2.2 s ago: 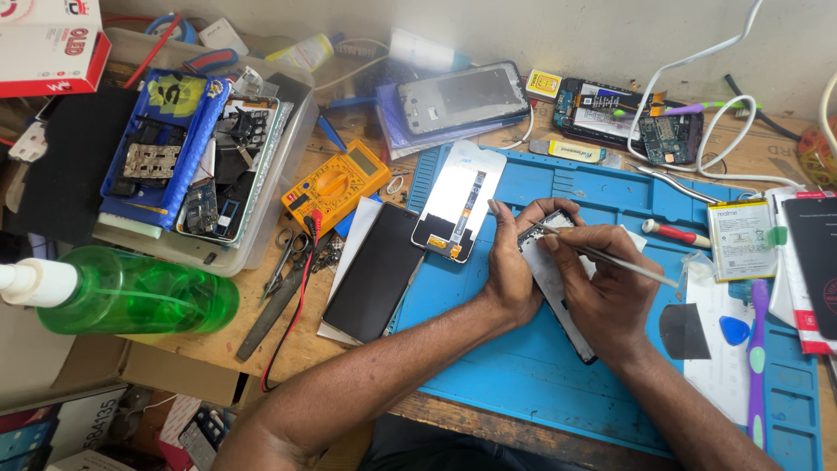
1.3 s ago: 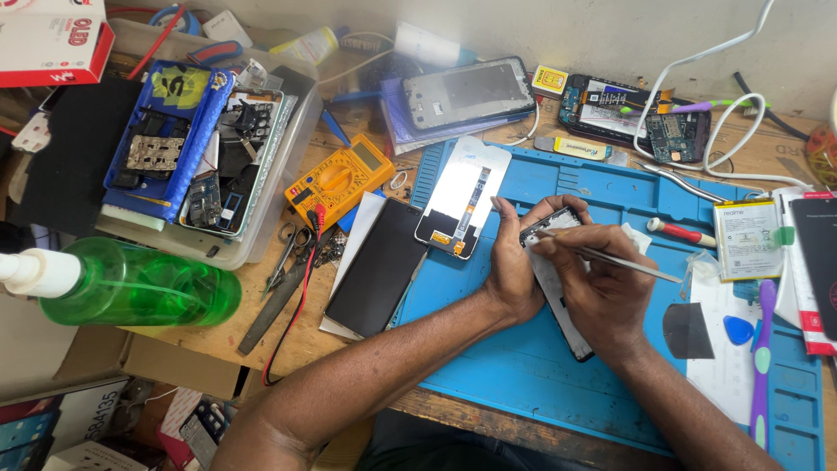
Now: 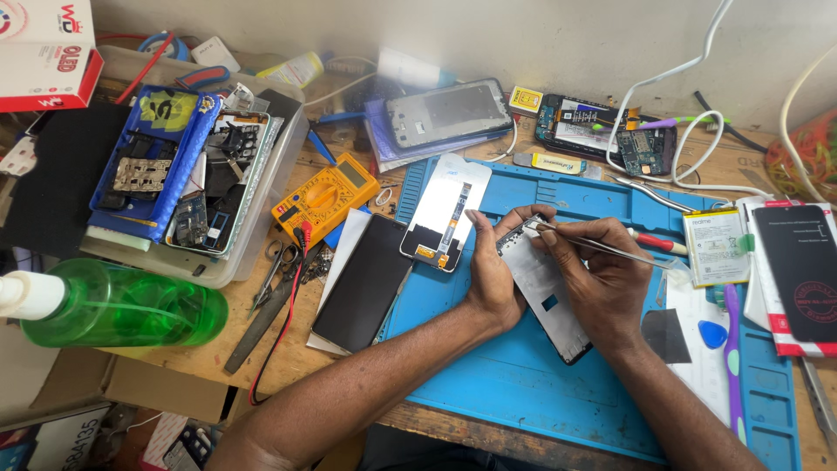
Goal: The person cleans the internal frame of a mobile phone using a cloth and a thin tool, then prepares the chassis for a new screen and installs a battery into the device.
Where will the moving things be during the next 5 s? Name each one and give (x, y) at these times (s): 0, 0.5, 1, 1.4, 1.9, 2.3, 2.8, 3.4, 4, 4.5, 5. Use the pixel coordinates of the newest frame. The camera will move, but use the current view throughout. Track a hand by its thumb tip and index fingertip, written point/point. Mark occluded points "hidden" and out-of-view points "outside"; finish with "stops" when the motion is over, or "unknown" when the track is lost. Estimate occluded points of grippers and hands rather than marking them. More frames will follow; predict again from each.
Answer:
thin metal tool: (605, 247) (604, 247) (604, 249) (606, 241) (606, 237) (609, 235) (610, 237) (610, 232) (616, 258) (641, 277) (620, 248)
white cleaning cloth: (534, 228) (533, 229) (533, 235) (536, 232) hidden hidden hidden (592, 248) (590, 256) (589, 262) hidden
left hand: (465, 209)/(548, 214) (467, 211)/(548, 219) (468, 214)/(545, 218) (467, 211)/(549, 217) (470, 210)/(550, 218) (470, 209)/(551, 216) (477, 211)/(546, 215) (537, 245)/(550, 216) (539, 246)/(550, 214) (533, 251)/(545, 219) (534, 253)/(544, 219)
right hand: (554, 240)/(564, 232) (556, 235)/(563, 231) (554, 234)/(563, 232) (554, 234)/(562, 230) (558, 234)/(567, 229) (559, 230)/(567, 226) (557, 225)/(568, 225) (558, 225)/(565, 225) (567, 238)/(579, 238) (594, 272)/(602, 271) (570, 247)/(581, 247)

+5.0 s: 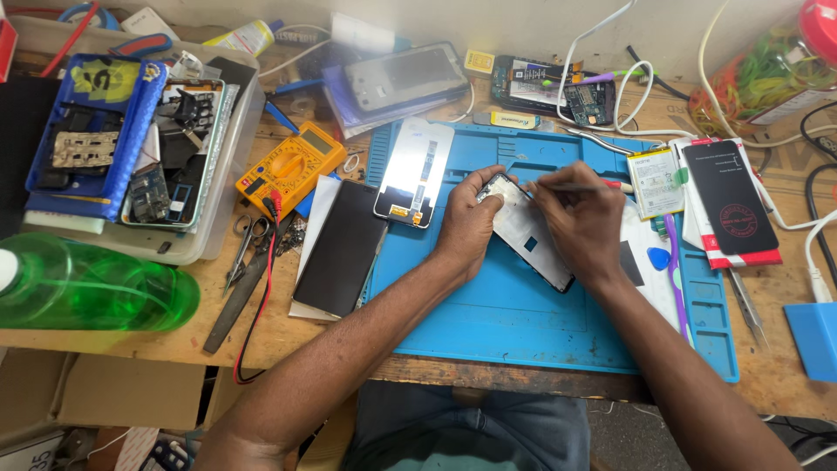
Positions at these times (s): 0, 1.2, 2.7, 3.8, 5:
phone chassis: (527, 233) (537, 236) (532, 247) (531, 223) (518, 217)
thin metal tool: (575, 187) (654, 280) hidden (646, 264) (646, 264)
white cleaning cloth: hidden (576, 216) (593, 248) (606, 313) (606, 313)
new black screen with red stamp: (730, 196) (730, 196) (730, 196) (717, 190) (631, 203)
left hand: (500, 202)/(505, 171) (511, 199)/(516, 168) (515, 214)/(508, 194) (491, 187)/(499, 163) (488, 163)/(491, 148)
right hand: (534, 189)/(543, 188) (608, 267)/(615, 266) (598, 268)/(598, 259) (697, 245)/(740, 210) (614, 283)/(657, 207)

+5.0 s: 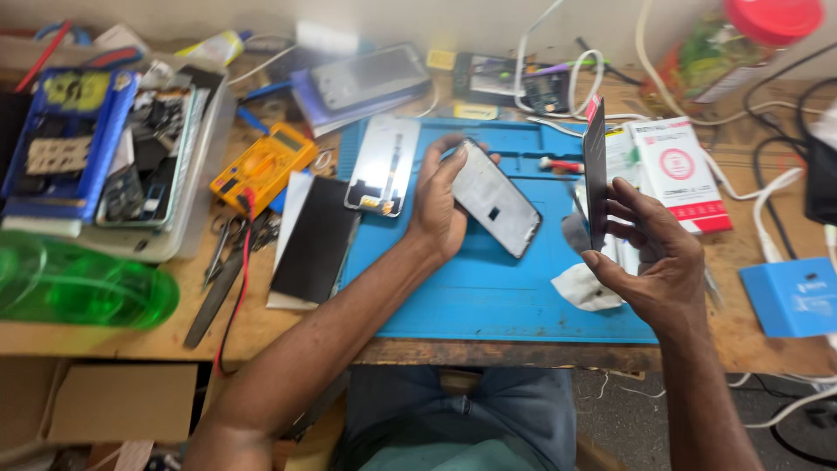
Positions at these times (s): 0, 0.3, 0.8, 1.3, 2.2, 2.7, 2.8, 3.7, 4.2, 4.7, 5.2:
phone chassis: (494, 200) (490, 201) (482, 196) (482, 205) (477, 202) (474, 191) (473, 189) (467, 166) (482, 212) stops
new black screen with red stamp: (596, 177) (543, 196) (519, 204) (492, 193) (486, 192) (516, 161) (522, 153) (434, 124) hidden hidden hidden
left hand: (463, 149)/(465, 137) (426, 136)/(469, 133) (425, 133)/(477, 132) (414, 136)/(478, 133) (419, 132)/(479, 130) (473, 142)/(484, 149) (498, 180)/(495, 172) (389, 145)/(431, 105) (419, 139)/(494, 129) stops
right hand: (587, 255)/(621, 180) (562, 262)/(582, 182) (552, 264)/(563, 181) (523, 252)/(536, 177) (513, 251)/(520, 196) (547, 201)/(539, 194) (544, 197)/(538, 189) (505, 223)/(493, 195) (493, 187)/(488, 167) (492, 190)/(494, 179) (487, 196)/(494, 171)

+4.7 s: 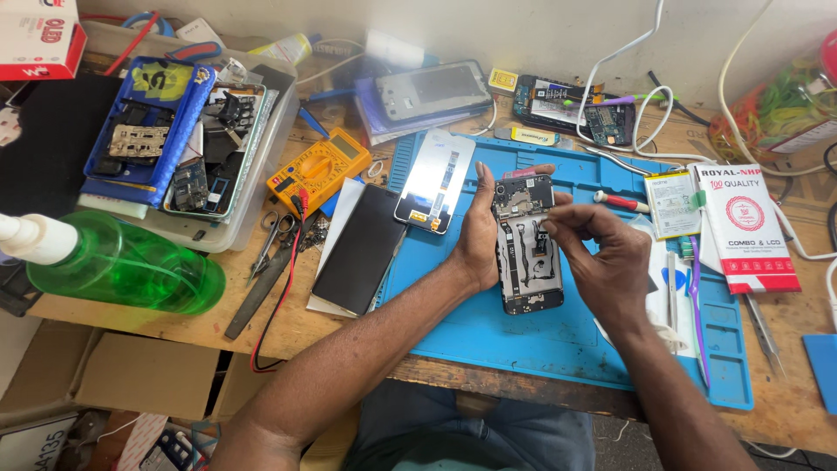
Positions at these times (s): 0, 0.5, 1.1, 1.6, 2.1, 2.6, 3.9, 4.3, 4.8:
left hand: (474, 164)/(552, 168) (478, 167)/(552, 167) (481, 168)/(550, 166) (480, 170)/(548, 168) (480, 169)/(550, 168) (483, 169)/(550, 167) (482, 170)/(551, 168) (483, 173)/(551, 170) (490, 176)/(558, 177)

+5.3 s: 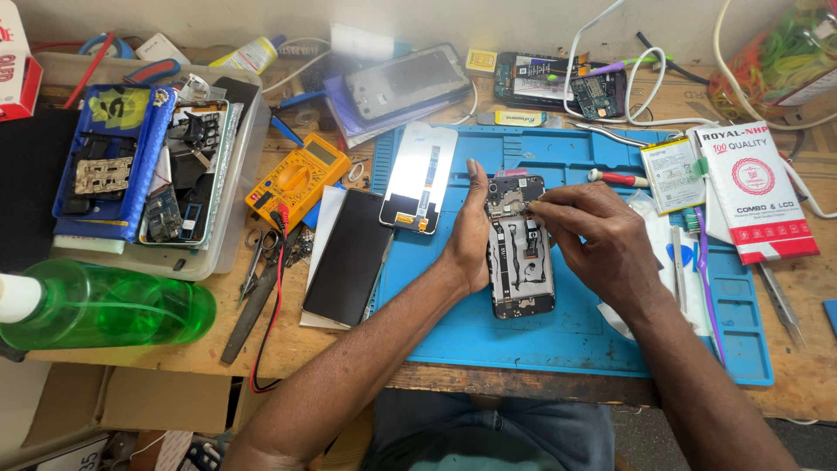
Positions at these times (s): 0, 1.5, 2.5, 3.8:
phone chassis: (521, 246) (520, 227) (522, 211) (534, 229)
white and yellow phone battery: (674, 175) (679, 179) (525, 221) (536, 244)
left hand: (469, 164)/(535, 193) (532, 204)/(522, 184) (496, 175)/(513, 169) (538, 216)/(537, 188)
right hand: (541, 219)/(533, 205) (674, 187)/(711, 153) (544, 221)/(546, 199) (560, 197)/(560, 192)

